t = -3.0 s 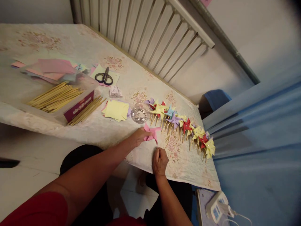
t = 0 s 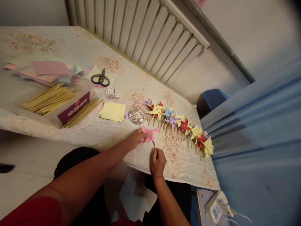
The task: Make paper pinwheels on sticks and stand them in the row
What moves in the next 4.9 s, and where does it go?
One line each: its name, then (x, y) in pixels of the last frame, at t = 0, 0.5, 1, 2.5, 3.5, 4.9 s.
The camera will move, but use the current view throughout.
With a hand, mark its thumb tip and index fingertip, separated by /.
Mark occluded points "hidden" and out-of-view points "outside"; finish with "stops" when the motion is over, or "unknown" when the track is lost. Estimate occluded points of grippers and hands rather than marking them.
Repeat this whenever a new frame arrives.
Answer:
right hand: (156, 151)/(153, 151) (156, 151)/(153, 151) (156, 151)/(153, 151) (155, 137)/(153, 139) (149, 146)/(153, 137) (148, 143)/(147, 143)

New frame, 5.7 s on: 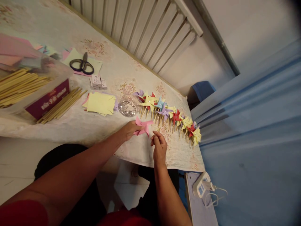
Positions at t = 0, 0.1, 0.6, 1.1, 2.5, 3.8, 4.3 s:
pink paper pinwheel: (144, 127) (145, 127) (145, 131) (144, 131) (144, 127) (147, 131) (153, 131)
left hand: (145, 129)/(143, 128) (145, 130)/(144, 128) (145, 133)/(142, 132) (145, 133)/(143, 132) (145, 129)/(143, 127) (145, 132)/(145, 131) (146, 135)/(148, 134)
right hand: (155, 136)/(153, 133) (155, 134)/(153, 130) (148, 133)/(145, 129) (147, 135)/(142, 129) (143, 137)/(143, 137) (147, 132)/(150, 135) (153, 132)/(156, 133)

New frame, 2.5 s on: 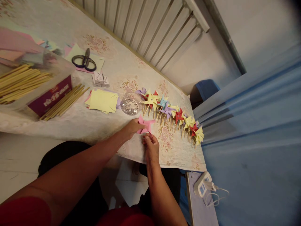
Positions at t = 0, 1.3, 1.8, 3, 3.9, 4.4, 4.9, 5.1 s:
pink paper pinwheel: (146, 126) (149, 130) (155, 130) (155, 130) (153, 131) (152, 133) stops
left hand: (148, 127)/(145, 125) (147, 131)/(147, 129) (148, 134)/(150, 132) (151, 140)/(153, 134) (146, 132)/(149, 130) (145, 133)/(150, 131) (144, 134)/(147, 135) (143, 134)/(145, 135)
right hand: (145, 136)/(145, 135) (149, 131)/(152, 133) (155, 130)/(158, 132) (154, 131)/(154, 132) (155, 130)/(158, 133) (152, 132)/(155, 134) (150, 133)/(155, 135) (149, 132)/(154, 135)

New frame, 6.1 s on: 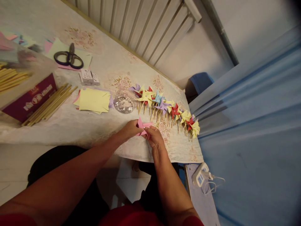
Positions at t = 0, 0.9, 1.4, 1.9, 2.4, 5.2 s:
pink paper pinwheel: (144, 128) (143, 126) (143, 124) (142, 123) (140, 123) hidden
left hand: (143, 130)/(142, 128) (145, 127)/(144, 126) (143, 126)/(140, 126) (143, 126)/(140, 126) (141, 125)/(139, 125) unknown
right hand: (144, 127)/(146, 129) (146, 126)/(146, 127) (148, 131)/(146, 132) (148, 131)/(145, 132) (148, 130)/(145, 132) (94, 169)/(82, 180)

